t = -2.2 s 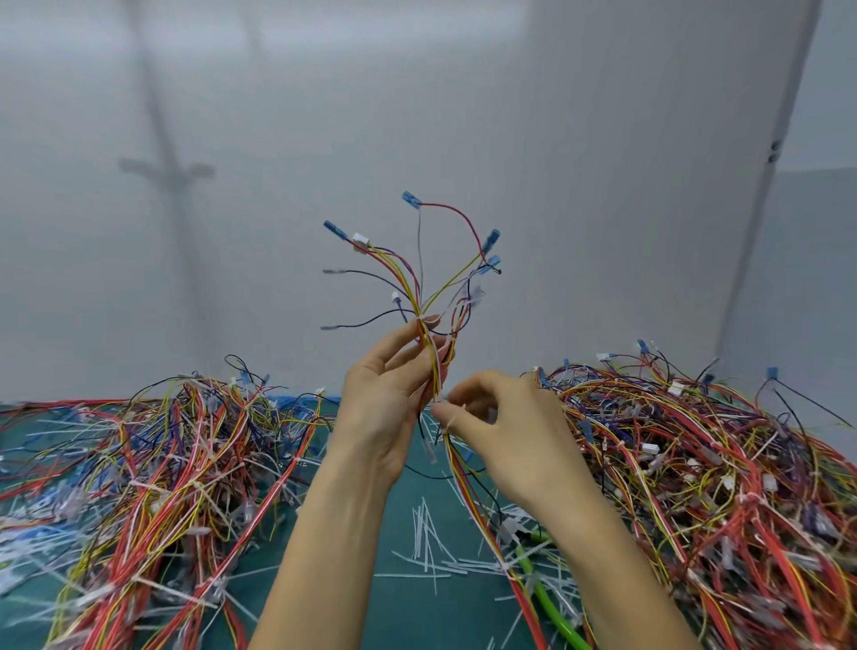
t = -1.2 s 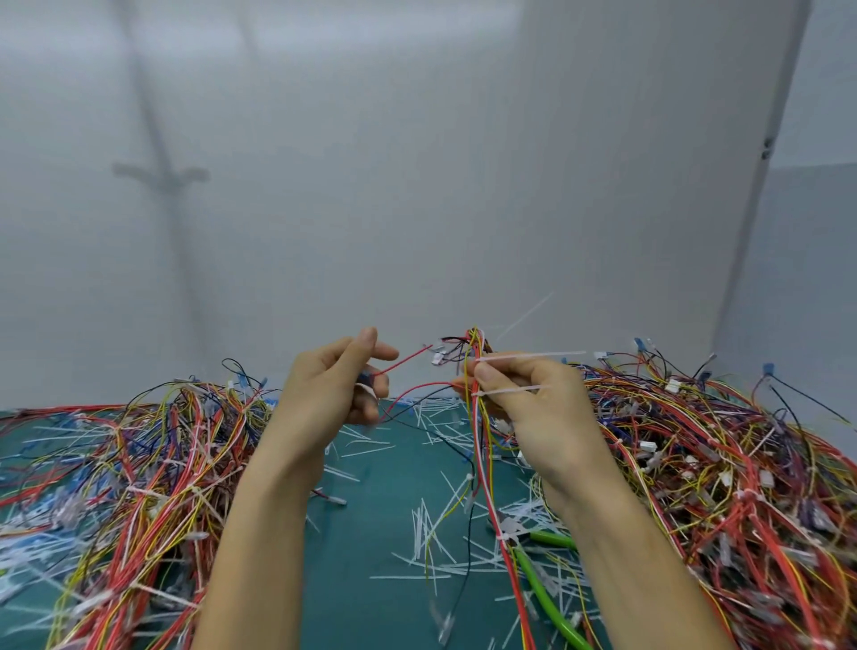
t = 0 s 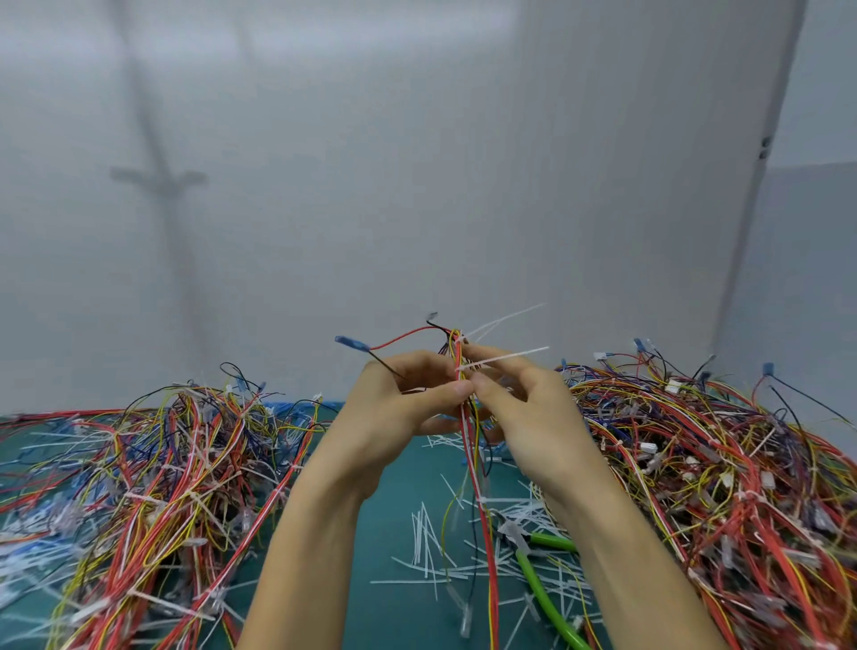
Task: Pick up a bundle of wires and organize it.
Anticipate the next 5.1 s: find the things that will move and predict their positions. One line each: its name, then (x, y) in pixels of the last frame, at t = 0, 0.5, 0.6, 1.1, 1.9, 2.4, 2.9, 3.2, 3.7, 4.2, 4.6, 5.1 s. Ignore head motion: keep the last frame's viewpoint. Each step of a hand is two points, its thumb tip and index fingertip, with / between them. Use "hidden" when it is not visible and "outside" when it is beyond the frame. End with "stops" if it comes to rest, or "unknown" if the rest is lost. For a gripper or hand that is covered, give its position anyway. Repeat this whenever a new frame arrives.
multicolored wire harness: (463, 389) (447, 389) (445, 387) (447, 381) (436, 366) (427, 371) (402, 365) (393, 362) (392, 371) (359, 368) (420, 367) (496, 408)
left hand: (469, 389)/(471, 383) (433, 357)/(429, 346) (432, 358)/(422, 343) (469, 384)/(465, 381) (431, 354)/(399, 333) (423, 353)/(395, 346) (389, 345)/(395, 343) (373, 346)/(379, 346) (380, 355)/(378, 350) (338, 349)/(339, 349) (423, 360)/(409, 314) (441, 461)/(491, 433)
right hand: (472, 369)/(453, 346) (442, 425)/(451, 425) (447, 432)/(449, 435) (451, 405)/(443, 391) (446, 401)/(438, 399) (452, 404)/(437, 405) (462, 455)/(454, 414) (493, 416)/(488, 397) (520, 367)/(505, 377) (565, 490)/(579, 529) (526, 350)/(499, 366) (515, 382)/(478, 384)

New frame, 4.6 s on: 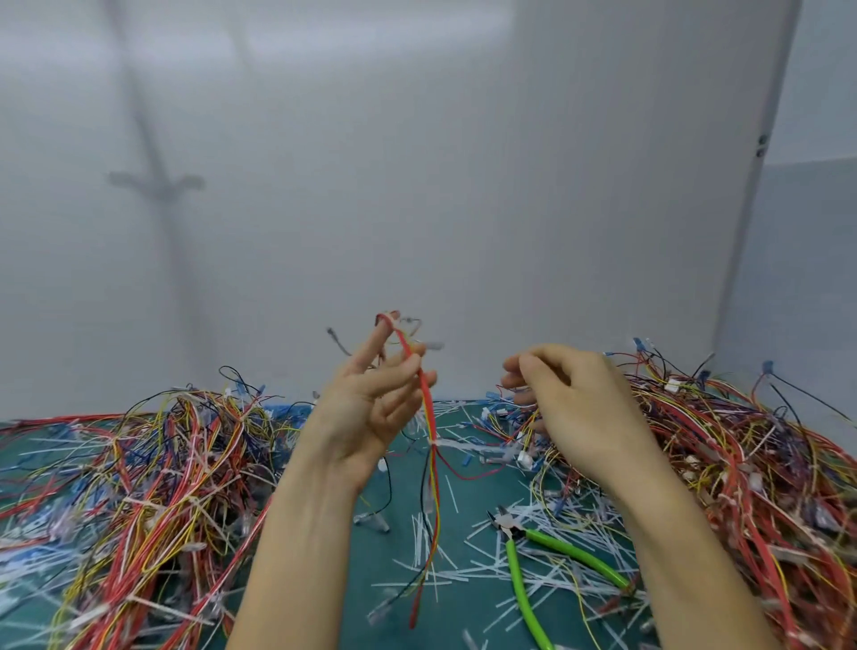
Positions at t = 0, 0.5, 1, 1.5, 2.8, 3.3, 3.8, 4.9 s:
multicolored wire harness: (418, 369) (495, 409) (464, 448) (415, 425) (439, 402) (418, 410) (399, 385) (372, 402)
left hand: (420, 362)/(406, 316) (440, 462)/(489, 434) (396, 468)/(441, 453) (397, 348)/(434, 373) (397, 357)/(415, 327) (449, 400)/(454, 356) (386, 350)/(373, 327) (346, 349)/(358, 336)
right hand: (524, 351)/(497, 367) (513, 382)/(476, 385) (457, 400)/(435, 414) (422, 482)/(387, 493) (436, 383)/(424, 386) (445, 385)/(419, 380) (427, 462)/(414, 411) (460, 466)/(446, 456)

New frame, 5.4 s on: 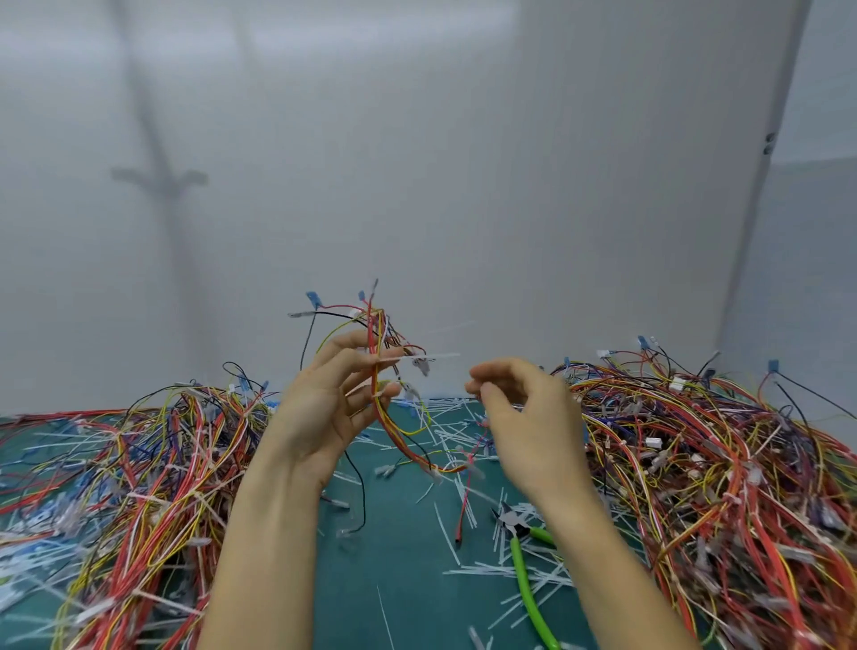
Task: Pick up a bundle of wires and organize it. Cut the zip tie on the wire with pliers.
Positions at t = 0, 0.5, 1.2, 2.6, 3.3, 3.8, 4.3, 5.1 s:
multicolored wire harness: (378, 389) (382, 397) (404, 412) (410, 407) (384, 392) (307, 354) (292, 358) (462, 373)
green-handled cutting pliers: (528, 544) (528, 544) (528, 544) (546, 564) (568, 514) (554, 536) (545, 496) (510, 377)
left hand: (380, 357)/(378, 340) (378, 386)/(375, 363) (393, 390)/(401, 367) (401, 378)/(408, 401) (382, 362)/(389, 360) (300, 321)/(302, 304) (286, 334)/(259, 316) (490, 380)/(488, 339)
right hand: (488, 382)/(469, 370) (458, 479)/(460, 445) (514, 541)/(507, 506) (512, 564)/(555, 500) (544, 495)/(563, 499) (529, 522)/(538, 477) (526, 494)/(506, 484) (476, 340)/(464, 358)

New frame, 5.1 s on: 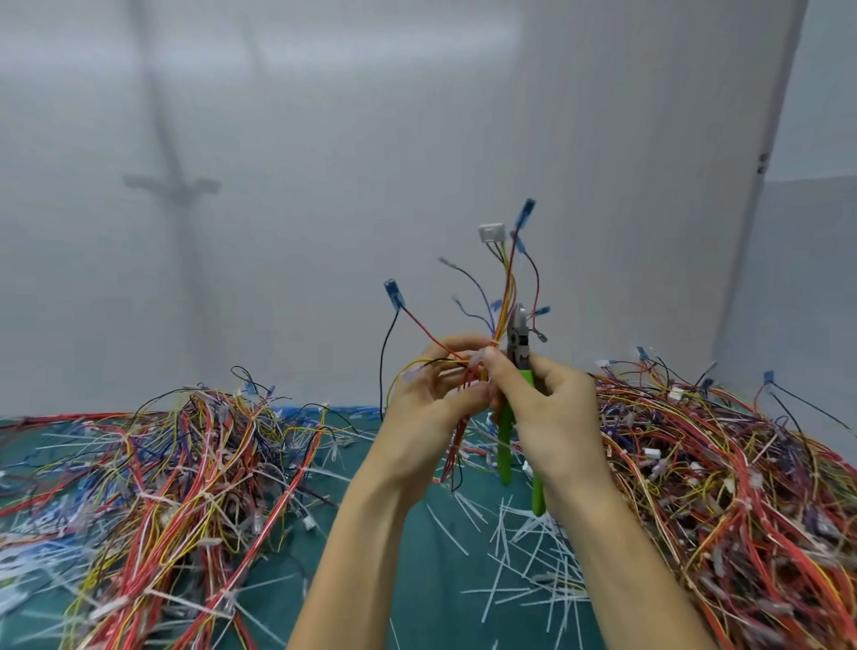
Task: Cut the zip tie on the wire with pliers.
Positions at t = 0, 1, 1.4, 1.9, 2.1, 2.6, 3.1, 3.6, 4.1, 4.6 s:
multicolored wire harness: (471, 378) (466, 391) (470, 394) (438, 379) (450, 378) (452, 372) (452, 372) (460, 370) stops
green-handled cutting pliers: (518, 382) (502, 384) (511, 374) (526, 363) (502, 383) (494, 397) (497, 398) (495, 394) stops
left hand: (498, 385)/(497, 346) (455, 353)/(474, 373) (475, 373)/(466, 368) (449, 344)/(442, 339) (457, 347)/(454, 336) (452, 333)/(463, 331) (456, 329)/(467, 331) (464, 330)/(471, 332) (468, 329)/(478, 325) (465, 334)/(470, 338)
right hand: (485, 346)/(474, 364) (459, 365)/(454, 373) (467, 359)/(457, 356) (487, 329)/(493, 387) (473, 352)/(492, 421) (489, 339)/(485, 421) (490, 340)/(488, 420) (489, 332)/(481, 415) (490, 328)/(469, 396) (504, 331)/(482, 414)

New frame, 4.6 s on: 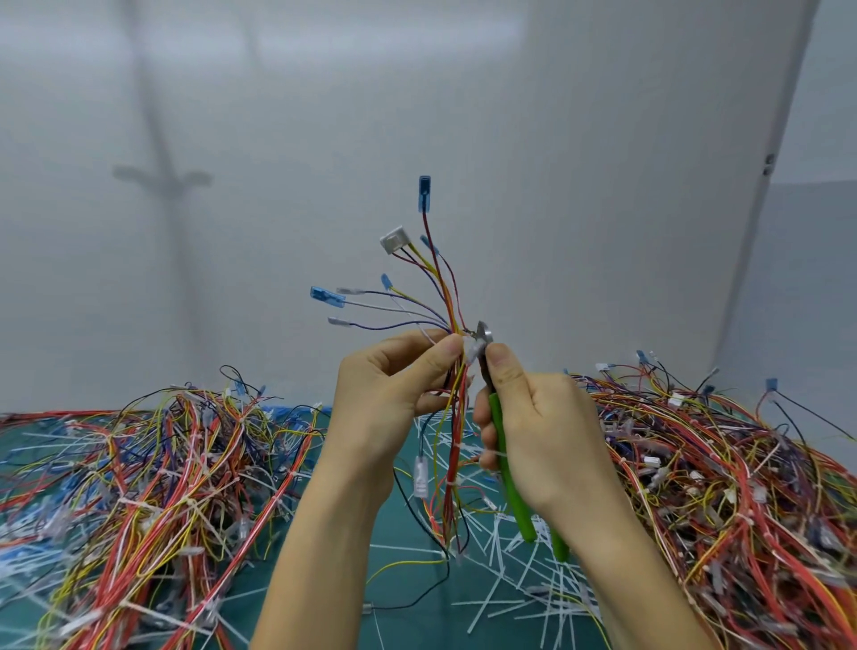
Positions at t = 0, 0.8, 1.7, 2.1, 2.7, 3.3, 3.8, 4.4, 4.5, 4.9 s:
multicolored wire harness: (458, 382) (463, 388) (475, 407) (467, 412) (424, 383) (443, 370) (459, 367) (466, 368) stops
green-handled cutting pliers: (495, 399) (516, 395) (567, 376) (556, 374) (600, 351) (518, 380) (516, 375) (520, 375) stops
left hand: (460, 340)/(465, 344) (420, 315)/(439, 327) (507, 367)/(516, 380) (497, 370)/(502, 380) (431, 331)/(433, 335) (451, 321)/(462, 325) (478, 329)/(491, 325) (480, 333)/(501, 325) stops
right hand: (501, 338)/(478, 424) (467, 376)/(473, 396) (531, 331)/(510, 358) (513, 332)/(497, 361) (606, 308)/(557, 329) (480, 328)/(484, 402) (495, 350)/(503, 396) (489, 343)/(509, 403) (485, 340)/(513, 407) (485, 340)/(519, 419)

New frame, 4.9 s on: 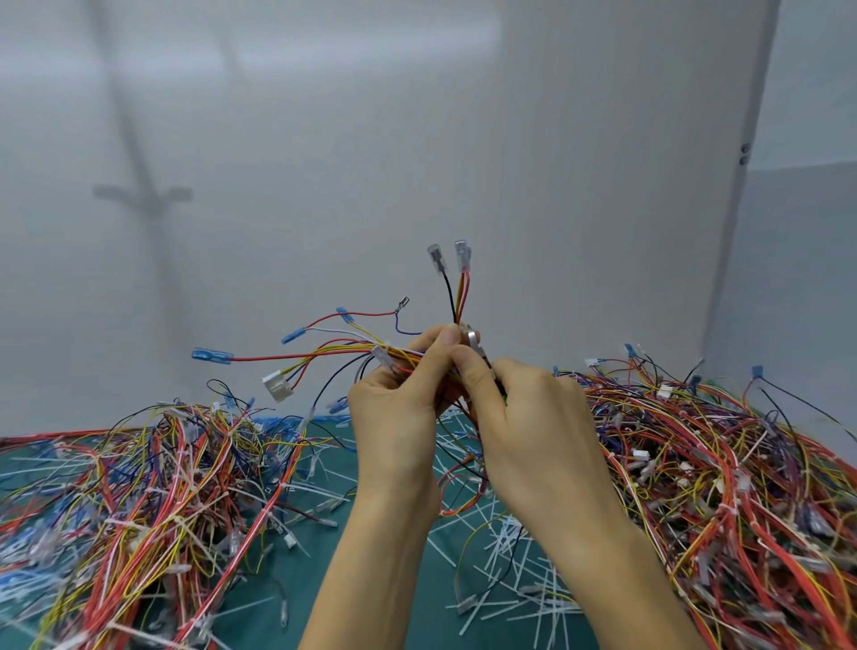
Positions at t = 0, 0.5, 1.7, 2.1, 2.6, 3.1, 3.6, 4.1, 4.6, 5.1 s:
multicolored wire harness: (442, 375) (403, 370) (416, 351) (423, 352) (428, 356) (424, 356) (433, 353) (481, 353) (502, 334) (448, 385)
green-handled cutting pliers: (494, 382) (526, 381) (471, 400) (475, 401) (473, 399) (481, 386) (499, 394) (532, 382) (550, 372) (496, 391)
left hand: (455, 341)/(472, 334) (361, 328)/(407, 317) (427, 360)/(416, 312) (435, 362)/(426, 315) (435, 360)/(426, 327) (432, 359)/(422, 335) (364, 316)/(409, 329) (347, 333)/(362, 340) (419, 363)/(444, 408) (456, 354)/(456, 367)
right hand: (455, 344)/(494, 421) (465, 356)/(485, 392) (454, 349)/(461, 427) (477, 359)/(478, 431) (463, 351)/(481, 431) (480, 331)/(474, 421) (440, 381)/(454, 403) (478, 359)/(488, 385) (494, 341)/(498, 361) (429, 373)/(450, 389)

